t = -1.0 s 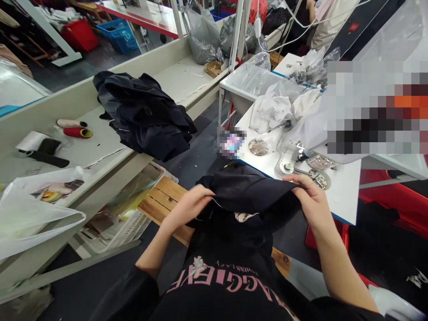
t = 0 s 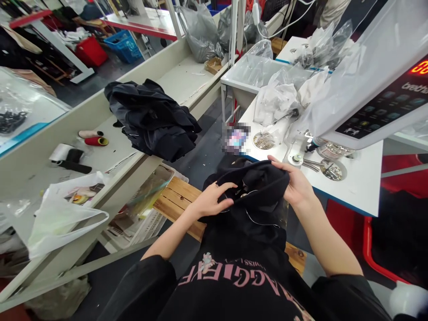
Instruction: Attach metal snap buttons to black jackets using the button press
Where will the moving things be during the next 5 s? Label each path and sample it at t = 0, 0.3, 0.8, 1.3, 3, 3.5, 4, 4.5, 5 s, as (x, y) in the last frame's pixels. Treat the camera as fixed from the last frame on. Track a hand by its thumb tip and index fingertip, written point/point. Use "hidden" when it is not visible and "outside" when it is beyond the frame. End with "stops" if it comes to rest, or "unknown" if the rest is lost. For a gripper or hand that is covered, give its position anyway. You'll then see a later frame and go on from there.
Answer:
black zip jacket: (251, 194) (243, 195) (256, 190) (244, 199) hidden hidden (148, 116) (119, 100) hidden
left hand: (233, 200)/(237, 188) (241, 204)/(245, 196) (233, 203)/(241, 201) (226, 211)/(231, 208) unknown
right hand: (272, 165)/(269, 156) (267, 162)/(266, 156) (248, 212)/(240, 201) (257, 198)/(263, 166) unknown

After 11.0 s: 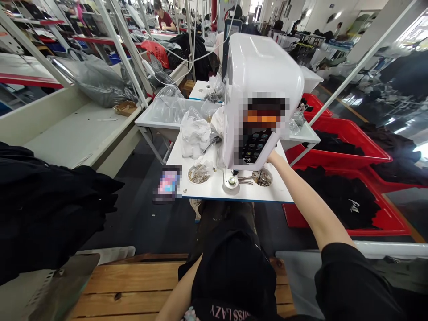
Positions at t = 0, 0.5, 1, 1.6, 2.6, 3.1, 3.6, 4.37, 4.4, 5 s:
metal snap button: hidden hidden (260, 170) (244, 212) (239, 213) (239, 215) (241, 215) (240, 189) (239, 185) (232, 177)
right hand: (253, 153)/(255, 153) (255, 156)/(254, 154) (262, 167)/(260, 164) (248, 214)/(246, 209) (248, 221)/(241, 215) (248, 219)/(240, 209) (246, 218)/(242, 216) (241, 190)/(241, 191) (241, 186)/(240, 188) (232, 177)/(234, 181)

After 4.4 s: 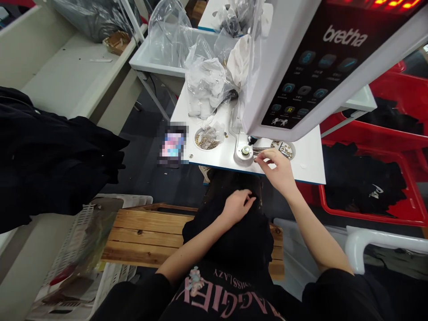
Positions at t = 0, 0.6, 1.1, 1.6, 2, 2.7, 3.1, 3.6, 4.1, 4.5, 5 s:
black zip jacket: (239, 235) (239, 235) (239, 235) (239, 235) (239, 235) (227, 225) (229, 226) (236, 247) (236, 229) (234, 226) (238, 218)
metal snap button: (255, 159) (247, 147) (248, 147) (249, 146) hidden hidden hidden hidden hidden hidden hidden
left hand: (253, 199)/(252, 196) (246, 200)/(246, 206) (246, 200)/(247, 205) (246, 201)/(247, 205) (236, 194)/(234, 183) (202, 233)/(196, 226) (204, 208)/(197, 219) (197, 182)/(204, 180) (196, 194)/(202, 197) unknown
right hand: (258, 160)/(257, 161) (247, 148)/(248, 152) (247, 148)/(247, 151) (248, 147)/(247, 151) (255, 179)/(252, 183) (237, 257)/(236, 220) (248, 233)/(248, 215) unknown

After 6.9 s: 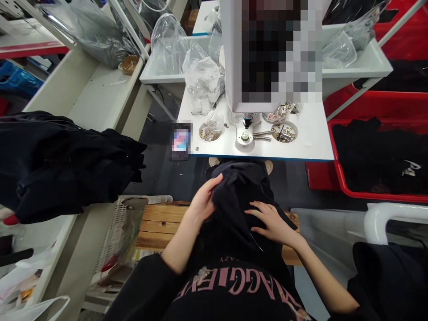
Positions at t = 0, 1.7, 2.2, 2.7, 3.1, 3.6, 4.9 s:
black zip jacket: (241, 203) (246, 198) (247, 213) (252, 213) (254, 213) (256, 218) (254, 219)
left hand: (225, 175)/(231, 177) (238, 221)/(245, 214) (234, 278)/(246, 264) (233, 190)/(234, 189) (242, 186)/(243, 186) (245, 192)/(246, 195) (258, 195)/(259, 197)

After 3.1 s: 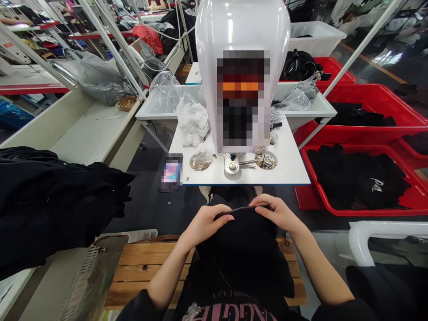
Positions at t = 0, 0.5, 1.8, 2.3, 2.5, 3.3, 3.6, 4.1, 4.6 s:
black zip jacket: (244, 245) (245, 251) (244, 252) (245, 248) (244, 248) (243, 240) (243, 236) (244, 240) (247, 237)
left hand: (231, 217)/(232, 217) (233, 224)/(235, 226) (246, 226)/(248, 227) (244, 218)/(245, 217) (243, 217)/(243, 215) (243, 209)/(242, 204) (245, 207)/(244, 194) (245, 215)/(247, 201) (246, 202)/(246, 203)
right hand: (257, 210)/(252, 206) (257, 209)/(246, 213) (269, 226)/(266, 235) (248, 224)/(259, 225) (249, 224)/(258, 225) (250, 209)/(252, 200) (251, 205)/(253, 202) (252, 206)/(252, 205) (255, 201)/(257, 201)

